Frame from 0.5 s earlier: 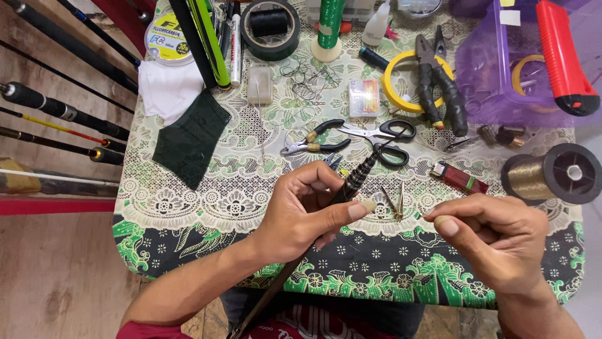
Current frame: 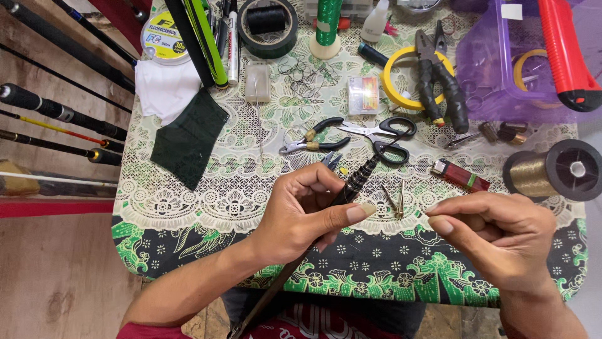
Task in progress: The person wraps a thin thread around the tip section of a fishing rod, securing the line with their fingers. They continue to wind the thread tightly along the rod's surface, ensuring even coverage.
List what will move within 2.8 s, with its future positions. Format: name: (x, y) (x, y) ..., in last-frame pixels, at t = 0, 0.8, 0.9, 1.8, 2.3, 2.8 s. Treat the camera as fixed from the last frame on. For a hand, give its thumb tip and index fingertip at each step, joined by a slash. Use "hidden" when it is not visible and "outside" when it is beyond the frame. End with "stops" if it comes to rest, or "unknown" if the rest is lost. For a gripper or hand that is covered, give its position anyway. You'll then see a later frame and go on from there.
left hand: (363, 215)/(334, 201) (357, 210)/(347, 210) (356, 209)/(353, 211) (361, 216)/(335, 193) (352, 208)/(346, 205) (360, 218)/(344, 198)
right hand: (434, 219)/(434, 211) (429, 207)/(431, 199) (428, 206)/(430, 199) (429, 224)/(432, 219) (425, 211)/(429, 206) (422, 211)/(424, 209)

